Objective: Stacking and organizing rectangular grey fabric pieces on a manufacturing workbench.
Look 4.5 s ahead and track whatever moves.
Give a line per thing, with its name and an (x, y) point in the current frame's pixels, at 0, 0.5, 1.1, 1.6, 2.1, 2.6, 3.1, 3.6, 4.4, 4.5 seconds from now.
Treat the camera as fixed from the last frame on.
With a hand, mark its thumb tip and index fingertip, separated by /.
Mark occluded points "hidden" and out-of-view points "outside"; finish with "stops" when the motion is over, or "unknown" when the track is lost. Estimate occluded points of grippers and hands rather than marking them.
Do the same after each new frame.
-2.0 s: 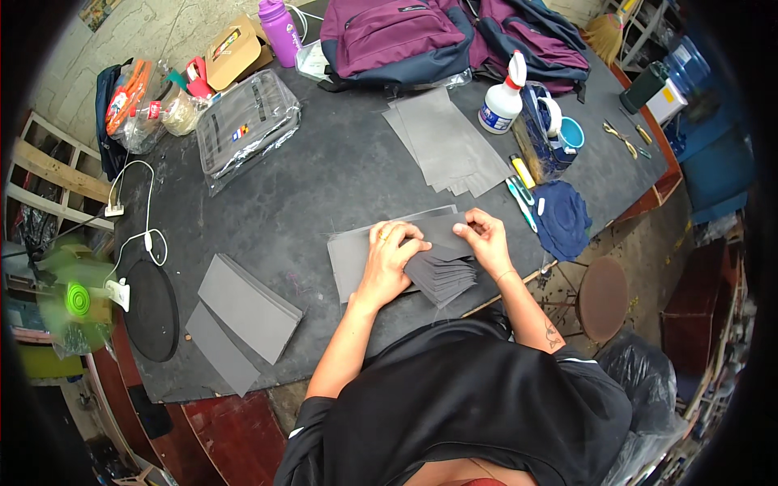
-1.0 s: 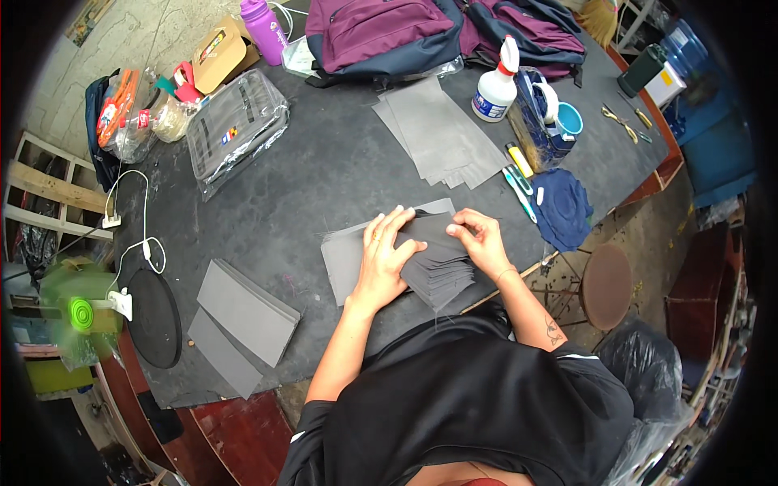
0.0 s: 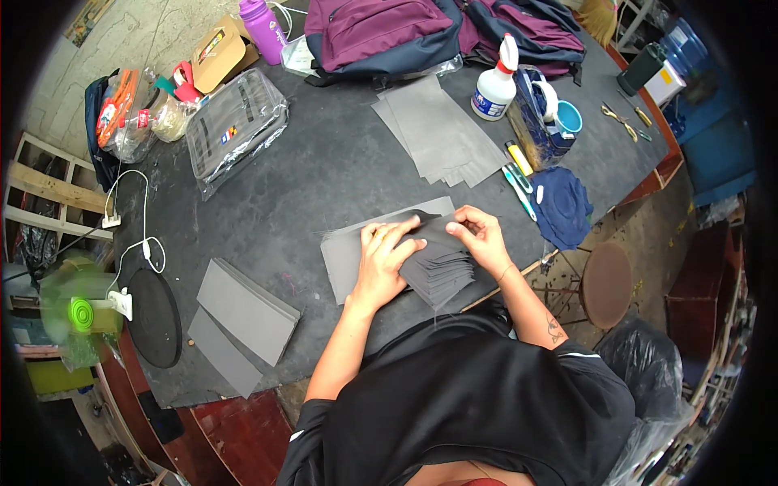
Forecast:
right hand: (447, 227)/(455, 228) (450, 225)/(454, 227) (446, 222)/(451, 224) (453, 231)/(454, 236) (443, 215)/(458, 208) (452, 218)/(456, 219) stops

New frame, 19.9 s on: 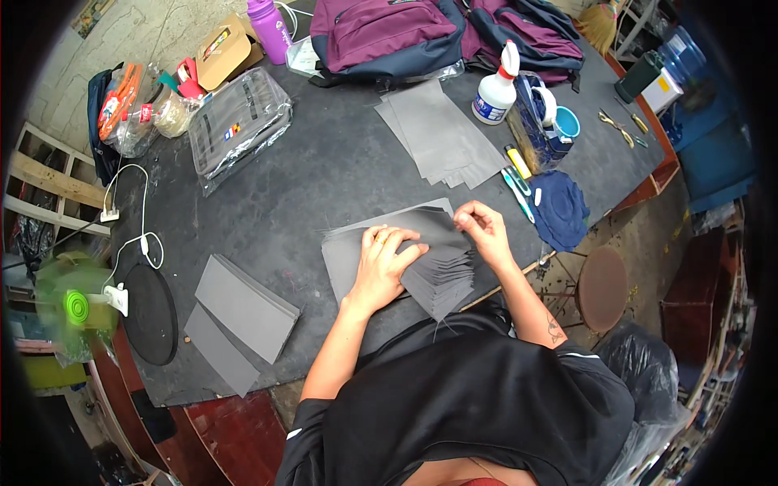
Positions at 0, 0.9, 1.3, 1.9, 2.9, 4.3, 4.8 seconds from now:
left hand: (405, 266)/(422, 248) (409, 268)/(421, 249) (406, 266)/(420, 247) (410, 267)/(422, 247) (414, 273)/(426, 254) stops

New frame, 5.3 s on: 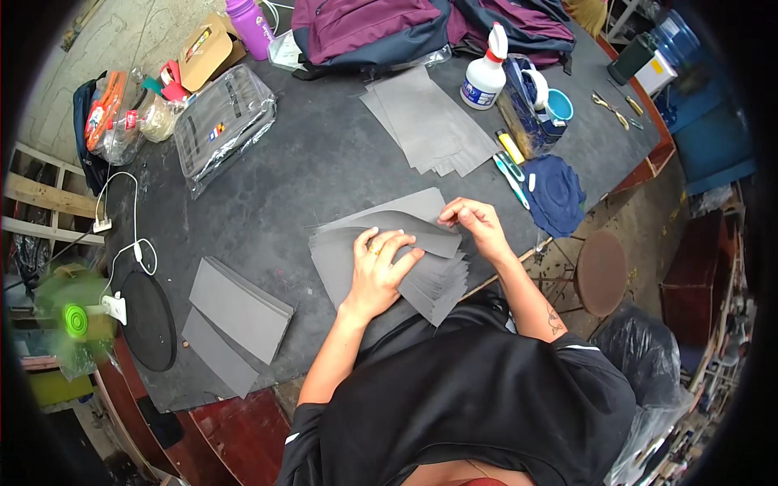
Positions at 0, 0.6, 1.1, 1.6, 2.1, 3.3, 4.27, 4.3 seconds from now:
left hand: (408, 271)/(416, 253) (413, 269)/(418, 250) (409, 267)/(414, 237) stops
right hand: (449, 220)/(447, 220) (447, 222)/(449, 217) (442, 198)/(453, 204) (435, 211)/(438, 211) (441, 201)/(442, 215) (443, 213)/(444, 204) (439, 206)/(447, 209) (439, 206)/(446, 209)

